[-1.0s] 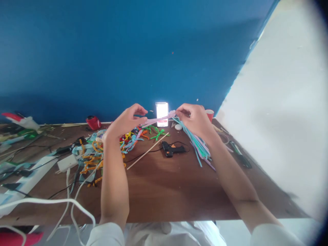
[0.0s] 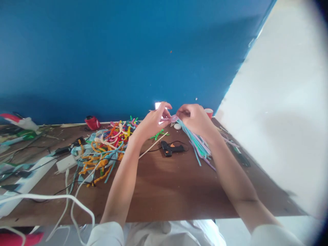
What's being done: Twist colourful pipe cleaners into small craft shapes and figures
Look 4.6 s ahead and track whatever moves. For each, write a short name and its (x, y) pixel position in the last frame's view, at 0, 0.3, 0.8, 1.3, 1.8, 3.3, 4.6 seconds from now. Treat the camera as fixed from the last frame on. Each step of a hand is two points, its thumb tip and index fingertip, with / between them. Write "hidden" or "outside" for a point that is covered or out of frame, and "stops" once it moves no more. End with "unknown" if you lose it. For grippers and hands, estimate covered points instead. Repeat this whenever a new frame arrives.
looped pink pipe cleaners: (172, 119) (172, 117) (171, 111) (171, 112) (170, 113) (168, 115) (167, 105)
left hand: (173, 121)/(172, 112) (172, 117)/(169, 108) (166, 111)/(157, 103) (156, 101)/(159, 101) (159, 112)/(161, 101) (149, 108)/(147, 114) (164, 108)/(163, 118)
right hand: (179, 114)/(176, 118) (178, 112)/(176, 116) (175, 110)/(172, 112) (181, 107)/(179, 111) (182, 111)/(178, 114) (179, 111)/(176, 114) (172, 111)/(168, 111)

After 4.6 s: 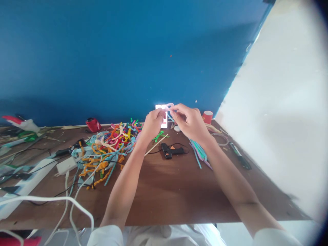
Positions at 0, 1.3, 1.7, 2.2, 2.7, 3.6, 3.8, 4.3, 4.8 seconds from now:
looped pink pipe cleaners: (167, 107) (172, 119) (172, 124) (167, 107) (176, 119) (170, 111) (172, 108) (178, 123) (176, 120)
left hand: (165, 111)/(163, 120) (169, 118)/(162, 130) (172, 124)/(162, 132) (167, 109)/(161, 120) (174, 124)/(166, 133) (168, 114)/(160, 124) (171, 111)/(166, 122) (174, 125)/(166, 133) (176, 120)/(168, 129)
right hand: (172, 113)/(168, 113) (171, 116)/(173, 121) (173, 115)/(173, 119) (172, 118)/(171, 123) (173, 119)/(176, 121) (172, 120)/(175, 125) (171, 119)/(173, 123) (174, 117)/(175, 119) (179, 113)/(178, 119)

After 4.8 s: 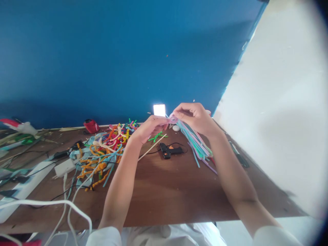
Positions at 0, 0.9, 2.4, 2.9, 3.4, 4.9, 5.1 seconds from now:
looped pink pipe cleaners: (172, 120) (172, 112) (176, 111) (175, 112) (175, 112) (171, 112) (170, 113)
left hand: (172, 120)/(164, 129) (172, 115)/(169, 121) (171, 117)/(170, 118) (171, 116)/(169, 114) (169, 114)/(168, 116) (149, 110)/(148, 106) (142, 109)/(146, 106)
right hand: (174, 113)/(174, 119) (176, 110)/(176, 116) (180, 107)/(180, 115) (182, 108)/(180, 114) (182, 108)/(179, 113) (180, 108)/(180, 116) (178, 109)/(179, 116)

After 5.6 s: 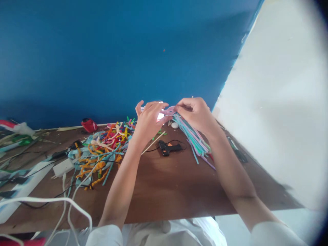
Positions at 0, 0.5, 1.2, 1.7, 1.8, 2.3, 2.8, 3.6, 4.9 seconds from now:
looped pink pipe cleaners: (170, 111) (170, 110) (167, 106) (165, 109) (165, 110) (166, 103) (165, 103) (167, 104) (165, 109)
left hand: (169, 114)/(169, 108) (169, 112)/(169, 116) (165, 106)/(165, 115) (164, 111)/(163, 121) (164, 108)/(163, 120) (164, 108)/(164, 106) (166, 105)/(165, 114) (168, 105)/(167, 117) (164, 107)/(160, 121)
right hand: (176, 108)/(176, 115) (176, 107)/(174, 113) (166, 112)/(170, 120) (167, 111)/(162, 107) (167, 111)/(163, 110) (166, 107)/(165, 110) (167, 109)/(166, 107) (169, 108)/(172, 111) (166, 114)/(161, 106)

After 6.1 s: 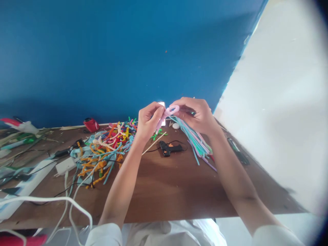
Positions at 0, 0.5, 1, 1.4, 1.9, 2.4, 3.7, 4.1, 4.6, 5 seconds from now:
looped pink pipe cleaners: (170, 111) (167, 116) (166, 117) (165, 118) (165, 119) (165, 121) stops
left hand: (164, 107)/(164, 116) (160, 107)/(159, 119) (156, 111)/(162, 113) (159, 109)/(164, 110) (158, 110)/(166, 115) (160, 111)/(161, 120) (160, 115)/(161, 120) stops
right hand: (174, 114)/(169, 110) (171, 117)/(166, 115) (170, 120)/(164, 116) (169, 121)/(164, 117) (170, 121)/(167, 120) (169, 123)/(166, 121) (169, 123)/(166, 123) stops

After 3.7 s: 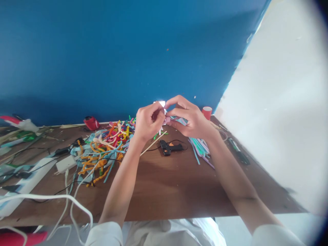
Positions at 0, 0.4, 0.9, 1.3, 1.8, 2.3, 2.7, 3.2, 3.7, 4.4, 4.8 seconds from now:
looped pink pipe cleaners: (166, 122) (165, 122) (165, 123) (165, 123) (165, 123) (164, 123) (165, 123) (164, 122) (164, 120) (170, 107) (168, 102)
left hand: (161, 114)/(161, 119) (162, 115)/(162, 119) (162, 114)/(162, 117) (162, 113)/(163, 116) (163, 112)/(164, 114) (160, 111)/(163, 115) (160, 111)/(163, 115) (160, 112)/(163, 115) (160, 106)/(160, 113) (167, 106)/(167, 113) (169, 104)/(168, 113)
right hand: (169, 122)/(167, 122) (170, 122)/(168, 124) (171, 123)/(167, 124) (170, 123)/(167, 124) (170, 123)/(166, 123) (169, 122)/(166, 122) (169, 122)/(166, 122) (169, 123)/(166, 123) (170, 119)/(168, 119) (172, 111)/(171, 108) (171, 108)/(171, 107)

